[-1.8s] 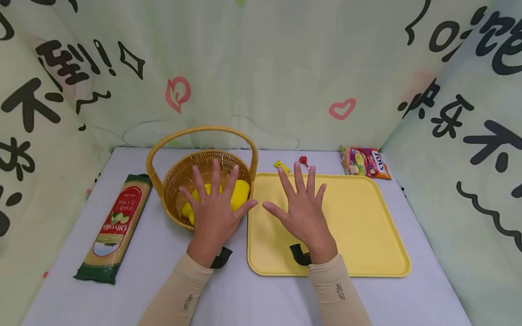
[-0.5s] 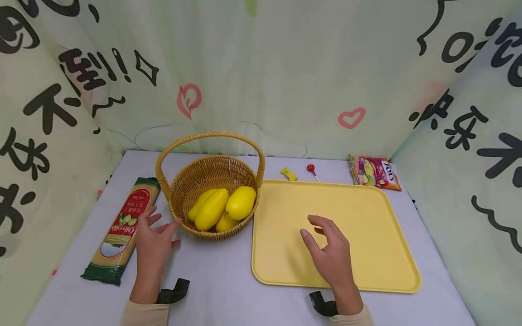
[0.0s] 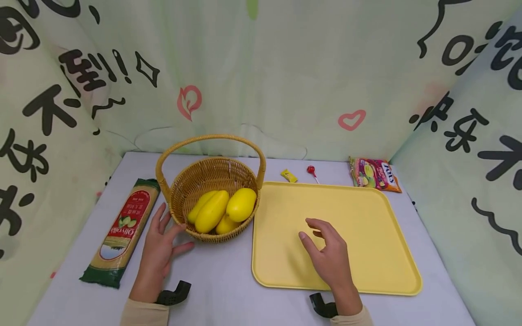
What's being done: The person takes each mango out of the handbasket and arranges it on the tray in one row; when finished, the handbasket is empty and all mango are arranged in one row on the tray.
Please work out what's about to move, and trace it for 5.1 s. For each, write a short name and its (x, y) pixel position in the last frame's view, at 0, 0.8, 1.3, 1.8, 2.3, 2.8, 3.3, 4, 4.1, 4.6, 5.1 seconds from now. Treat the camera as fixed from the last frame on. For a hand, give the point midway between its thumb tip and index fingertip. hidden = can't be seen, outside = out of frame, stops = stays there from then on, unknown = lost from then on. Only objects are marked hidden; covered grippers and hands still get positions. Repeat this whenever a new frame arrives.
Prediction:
yellow mango: (241, 205) (241, 205) (241, 205) (241, 205) (240, 203) (239, 204) (240, 204) (253, 200) (257, 202) (278, 211) (296, 215)
right hand: (309, 226) (302, 228) (278, 209) (247, 203) (239, 203) (239, 205) (241, 205) (255, 206) (259, 208) (280, 216) (300, 221)

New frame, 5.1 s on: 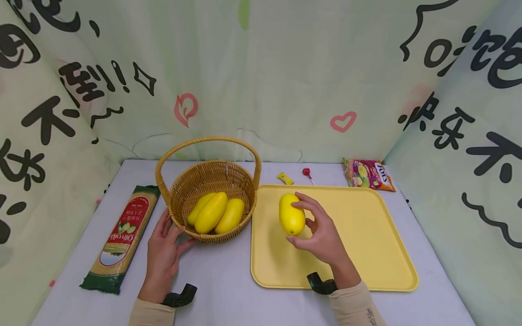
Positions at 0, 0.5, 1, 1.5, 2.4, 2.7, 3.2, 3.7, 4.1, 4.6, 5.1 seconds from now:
yellow mango: (292, 214) (297, 215) (292, 214) (285, 214) (271, 219) (270, 220) stops
right hand: (296, 220) (302, 221) (296, 220) (287, 220) (275, 227) (274, 228) (272, 226) (274, 227) (280, 226) (308, 217) (305, 215)

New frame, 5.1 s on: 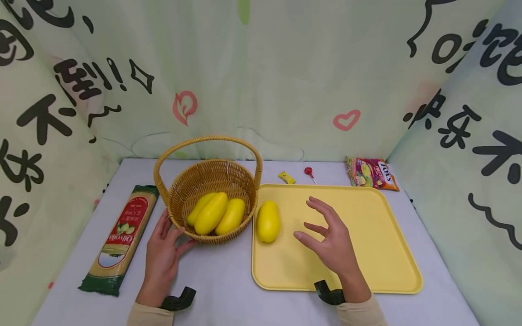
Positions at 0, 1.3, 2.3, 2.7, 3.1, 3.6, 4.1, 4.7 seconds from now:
yellow mango: (211, 213) (211, 213) (208, 213) (207, 214) (209, 212) (214, 209) (221, 209) (234, 216)
right hand: (307, 216) (225, 207) (210, 215) (212, 214) (213, 214) (217, 209) (226, 208) (242, 215)

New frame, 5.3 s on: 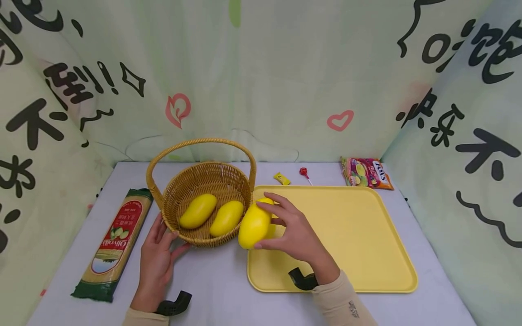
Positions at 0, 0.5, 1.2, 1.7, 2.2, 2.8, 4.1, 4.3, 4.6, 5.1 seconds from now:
yellow mango: (255, 224) (277, 220) (287, 220) (289, 222) (291, 223) (289, 226) (289, 227) (291, 227) stops
right hand: (263, 223) (285, 219) (294, 218) (296, 220) (298, 219) (294, 223) (293, 222) (295, 221) stops

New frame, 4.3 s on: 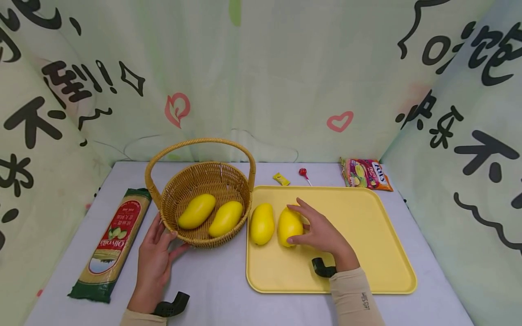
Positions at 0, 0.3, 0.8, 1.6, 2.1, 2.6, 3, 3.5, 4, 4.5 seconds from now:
right hand: (294, 222) (295, 221) (298, 220) (276, 208) (243, 206) (223, 204) (220, 206) (221, 219) (221, 224) (221, 227)

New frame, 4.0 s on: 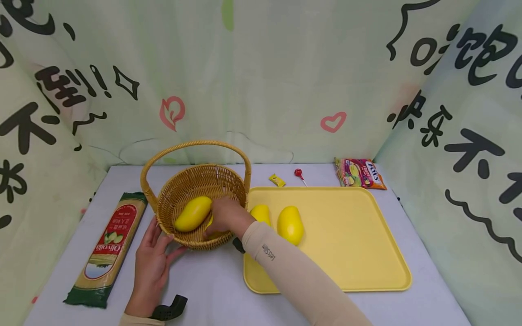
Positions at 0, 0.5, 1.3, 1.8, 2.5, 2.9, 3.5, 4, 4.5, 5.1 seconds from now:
yellow mango: (216, 225) (214, 223) (210, 220) (208, 216) (215, 220) (235, 220) (265, 223) (298, 220) (319, 220) (323, 221)
right hand: (218, 226) (217, 229) (211, 216) (208, 214) (217, 220) (236, 221) (268, 225) (301, 220) (321, 220) (324, 221)

